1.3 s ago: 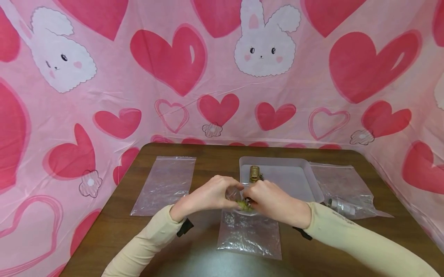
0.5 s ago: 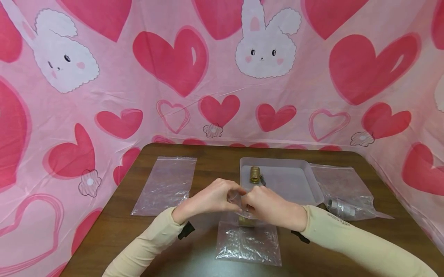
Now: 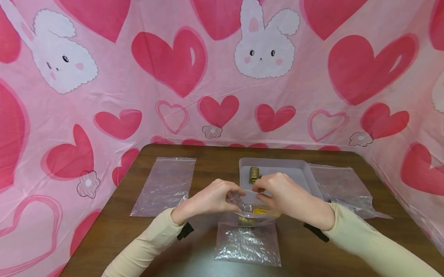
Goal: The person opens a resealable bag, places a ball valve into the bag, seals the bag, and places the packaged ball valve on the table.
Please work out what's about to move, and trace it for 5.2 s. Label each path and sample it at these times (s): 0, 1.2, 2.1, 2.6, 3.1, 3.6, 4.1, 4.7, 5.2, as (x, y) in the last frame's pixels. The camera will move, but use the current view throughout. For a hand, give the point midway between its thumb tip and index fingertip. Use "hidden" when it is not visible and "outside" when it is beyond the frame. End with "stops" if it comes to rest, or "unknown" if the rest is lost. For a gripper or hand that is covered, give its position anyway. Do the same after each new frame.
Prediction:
brass ball valve with yellow handle: (250, 217) (252, 216) (252, 217) (252, 225) (253, 228) stops
clear resealable plastic bag: (248, 230) (248, 228) (247, 228) (249, 218) (251, 213) (252, 210) stops
left hand: (243, 207) (240, 203) (229, 198) (227, 192) (226, 188) (225, 185) (228, 181) (234, 181) (237, 180)
right hand: (256, 198) (276, 202) (282, 202) (285, 196) (290, 194) (297, 192) (296, 190) (289, 188) (282, 185)

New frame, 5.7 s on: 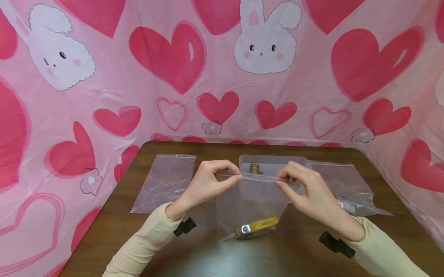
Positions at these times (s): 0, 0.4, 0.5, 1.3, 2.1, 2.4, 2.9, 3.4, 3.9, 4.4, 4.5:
left hand: (242, 180) (246, 181) (247, 181) (254, 185) (251, 185) (247, 185) (239, 182) (232, 179) stops
right hand: (277, 186) (270, 187) (270, 187) (263, 188) (268, 189) (271, 190) (282, 187) (287, 186) (292, 185) (299, 191) (297, 194)

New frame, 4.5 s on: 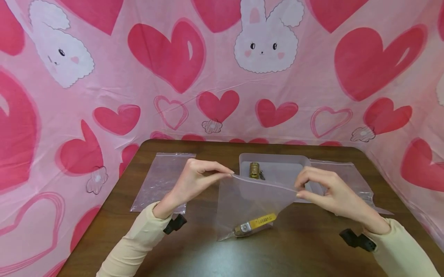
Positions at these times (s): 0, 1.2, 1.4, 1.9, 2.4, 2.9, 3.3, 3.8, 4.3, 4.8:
brass ball valve with yellow handle: (253, 226) (245, 225) (244, 224) (235, 223) (225, 222) (217, 218) (212, 213) (209, 210) (207, 203) (207, 199)
clear resealable plastic bag: (252, 207) (243, 200) (240, 199) (230, 194) (220, 192) (214, 191) (211, 189) (210, 190) (209, 186) (211, 183)
left hand: (231, 178) (220, 169) (214, 166) (203, 160) (193, 155) (189, 152) (190, 151) (194, 153) (198, 151) (198, 151)
right hand: (297, 197) (263, 217) (262, 217) (254, 217) (243, 213) (236, 211) (233, 206) (232, 206) (230, 196) (229, 195)

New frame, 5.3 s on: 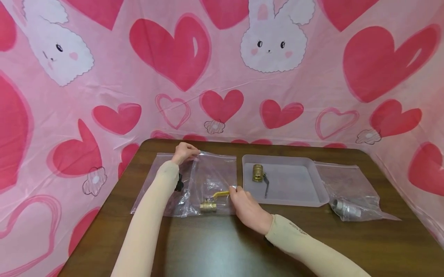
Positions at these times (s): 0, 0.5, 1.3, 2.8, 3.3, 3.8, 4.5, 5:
brass ball valve with yellow handle: (212, 202) (210, 205) (220, 207) stops
clear resealable plastic bag: (173, 188) (173, 188) (173, 188) (165, 185) (164, 183) (162, 180) (165, 177) (184, 181)
left hand: (198, 152) (187, 149) (160, 154) (154, 160) (154, 155) (151, 145) (154, 138) (167, 137)
right hand: (234, 199) (218, 200) (174, 216) (185, 201) (184, 203) (182, 205) (186, 201) (202, 206)

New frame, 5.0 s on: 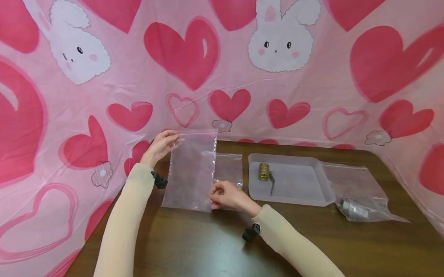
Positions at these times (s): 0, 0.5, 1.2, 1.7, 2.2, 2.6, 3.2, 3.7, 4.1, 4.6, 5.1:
clear resealable plastic bag: (192, 171) (215, 179) (245, 190) (256, 199) (259, 206) (258, 211) (260, 213) (258, 217) stops
left hand: (176, 135) (193, 140) (222, 149) (235, 160) (239, 169) (239, 172) (240, 178) (249, 185) (249, 187) (252, 188) (260, 194)
right hand: (208, 201) (237, 213) (270, 226) (278, 231) (285, 217) (290, 199) (286, 183) (279, 190) (274, 192) stops

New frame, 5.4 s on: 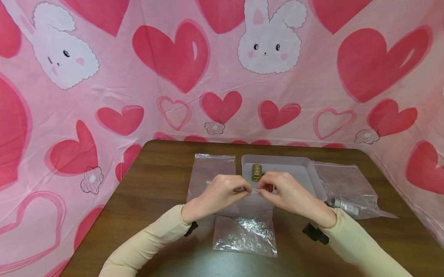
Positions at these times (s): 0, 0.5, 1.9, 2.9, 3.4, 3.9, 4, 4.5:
clear resealable plastic bag: (246, 220) (245, 219) (246, 222) (250, 223) (250, 223) (251, 224) stops
left hand: (251, 194) (252, 197) (249, 195) (247, 195) (244, 194) (241, 191) (240, 193) (242, 203)
right hand: (259, 194) (257, 193) (256, 193) (261, 188) (263, 187) (265, 188) (265, 189) (268, 186)

